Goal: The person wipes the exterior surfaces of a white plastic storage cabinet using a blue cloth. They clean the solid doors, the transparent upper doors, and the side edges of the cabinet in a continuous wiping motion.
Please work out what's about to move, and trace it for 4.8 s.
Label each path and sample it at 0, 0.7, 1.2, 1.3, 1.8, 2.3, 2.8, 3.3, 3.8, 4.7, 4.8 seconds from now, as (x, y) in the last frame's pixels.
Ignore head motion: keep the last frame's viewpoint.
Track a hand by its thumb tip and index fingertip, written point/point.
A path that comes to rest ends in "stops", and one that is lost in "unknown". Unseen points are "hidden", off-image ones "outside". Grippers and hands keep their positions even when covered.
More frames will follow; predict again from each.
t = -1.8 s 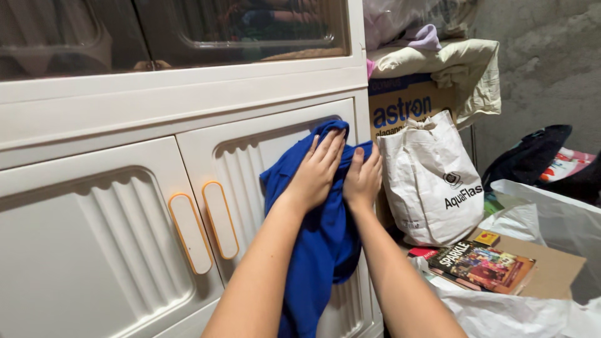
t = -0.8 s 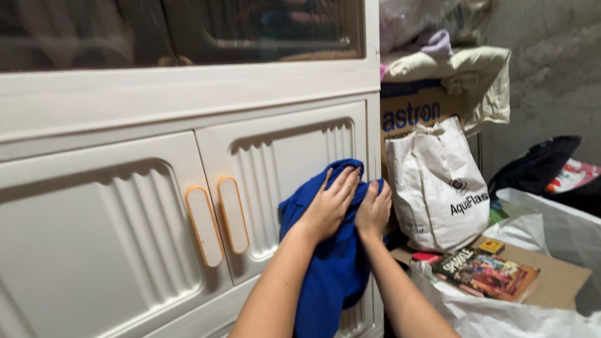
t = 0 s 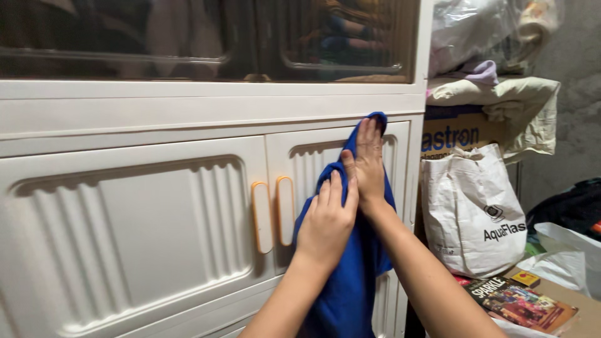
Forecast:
blue cloth: (357, 249) (327, 289) (301, 334) outside outside outside outside outside outside outside outside
left hand: (346, 206)/(351, 177) (310, 278)/(315, 252) (287, 313)/(293, 291) (285, 319)/(290, 299) (277, 318)/(284, 296) (250, 327)/(262, 298) outside outside outside outside outside
right hand: (343, 151)/(365, 121) (295, 213)/(294, 179) (301, 268)/(297, 233) (303, 285)/(296, 249) (299, 256)/(296, 220) (273, 253)/(255, 224) outside/(248, 332) outside outside outside outside

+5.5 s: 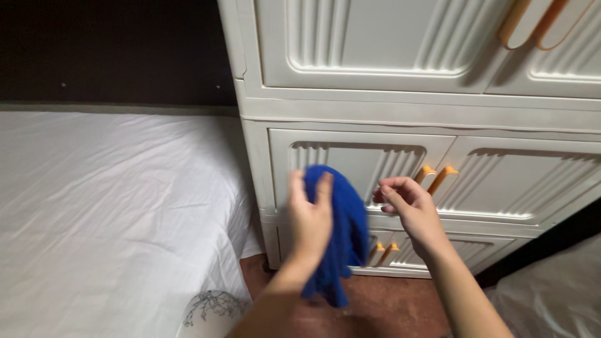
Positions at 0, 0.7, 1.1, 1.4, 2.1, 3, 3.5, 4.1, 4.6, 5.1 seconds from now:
blue cloth: (340, 230) (304, 236) (299, 250) (294, 249) (294, 264) (309, 249) (314, 256) (338, 250) (336, 253) (368, 236)
left hand: (328, 174)/(318, 174) (294, 200)/(289, 190) (286, 192)/(277, 185) (296, 168)/(287, 148) (286, 230)/(295, 202) (307, 200)/(315, 180) (313, 208)/(327, 182) (337, 213)/(345, 196) (343, 201)/(352, 179) (373, 196)/(384, 174)
right hand: (386, 188)/(381, 185) (374, 191)/(367, 193) (373, 190)/(367, 192) (375, 188)/(368, 190) (372, 190)/(365, 193) (374, 190)/(367, 193) (378, 189)/(370, 192) (383, 186)/(375, 188) (386, 184)/(378, 185) (414, 171)/(406, 171)

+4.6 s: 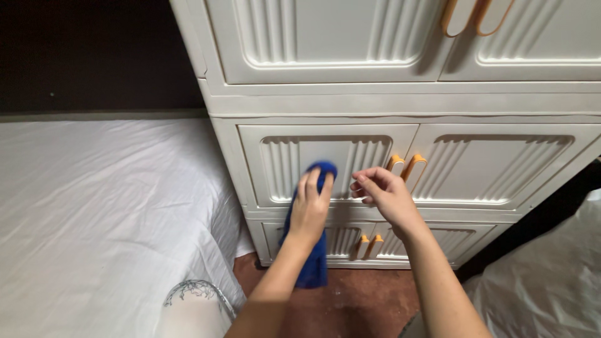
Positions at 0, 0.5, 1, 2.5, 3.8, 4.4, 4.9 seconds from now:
blue cloth: (316, 246) (348, 228) (318, 243) (331, 198) outside outside outside
left hand: (322, 195)/(329, 173) (352, 189)/(361, 168) (341, 207)/(352, 191) (349, 155)/(372, 132) outside unknown
right hand: (361, 176)/(355, 178) (386, 163)/(380, 163) (388, 166)/(381, 165) (410, 165)/(405, 158) outside outside unknown

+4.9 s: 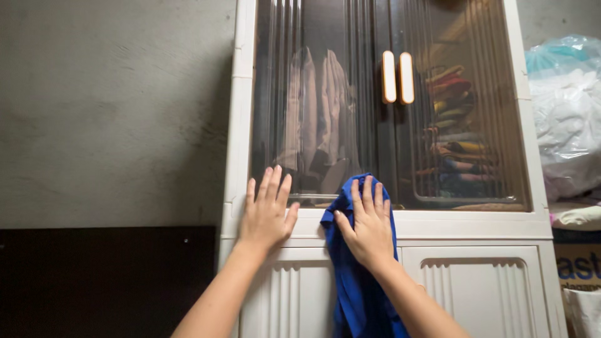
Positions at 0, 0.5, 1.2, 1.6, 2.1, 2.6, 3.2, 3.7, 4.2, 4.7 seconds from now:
blue cloth: (355, 272) (319, 178) (301, 73) (302, 47) (338, 44) (367, 37) (415, 56) (457, 57) (485, 68) (491, 96)
left hand: (296, 204)/(286, 173) (277, 128)/(270, 108) (277, 39)/(276, 22) (288, 17)/outside (297, 24)/(294, 9) (363, 68)/(350, 50) (423, 84)/(426, 68) (460, 79)/(465, 59) (485, 87)/(485, 70) (488, 119)/(485, 107)
right hand: (336, 211)/(356, 177) (307, 141)/(306, 110) (293, 41)/(297, 12) (294, 25)/(289, 6) (350, 24)/outside (380, 11)/outside (423, 24)/(414, 7) (470, 27)/(463, 6) (506, 38)/(501, 18) (505, 72)/(494, 51)

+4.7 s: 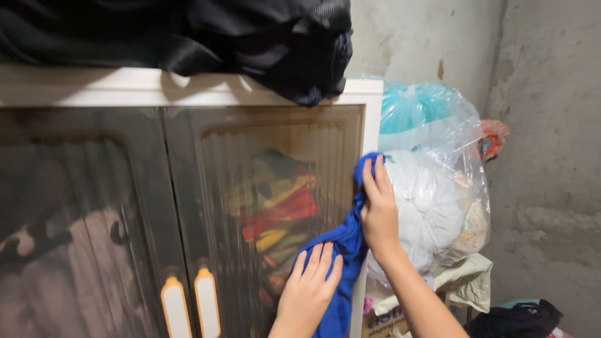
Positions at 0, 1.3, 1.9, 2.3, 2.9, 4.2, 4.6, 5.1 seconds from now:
blue cloth: (346, 244) outside outside outside outside (290, 223) (284, 230) (282, 276)
left hand: (333, 283)/(336, 254) outside outside outside outside (285, 281)/(287, 252) (277, 274)/(276, 262) (268, 329)/(272, 299)
right hand: (372, 196)/(368, 161) outside/(362, 325) outside/(342, 332) (308, 331)/(327, 300) outside (280, 166)/(294, 131) (276, 173)/(288, 139) (277, 226)/(287, 193)

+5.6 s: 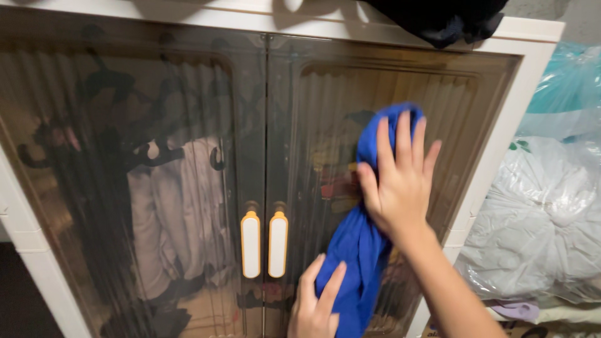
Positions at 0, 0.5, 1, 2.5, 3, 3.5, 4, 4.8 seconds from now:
blue cloth: (364, 239) (341, 270) (338, 238) outside outside outside outside outside
left hand: (326, 306)/(342, 267) (314, 310)/(328, 274) (316, 290)/(320, 245) outside outside outside outside outside
right hand: (360, 167)/(382, 125) (320, 216)/(307, 189) (308, 140)/(306, 97) outside/(290, 323) outside/(318, 332) outside/(381, 336) outside (278, 306)/(271, 279)

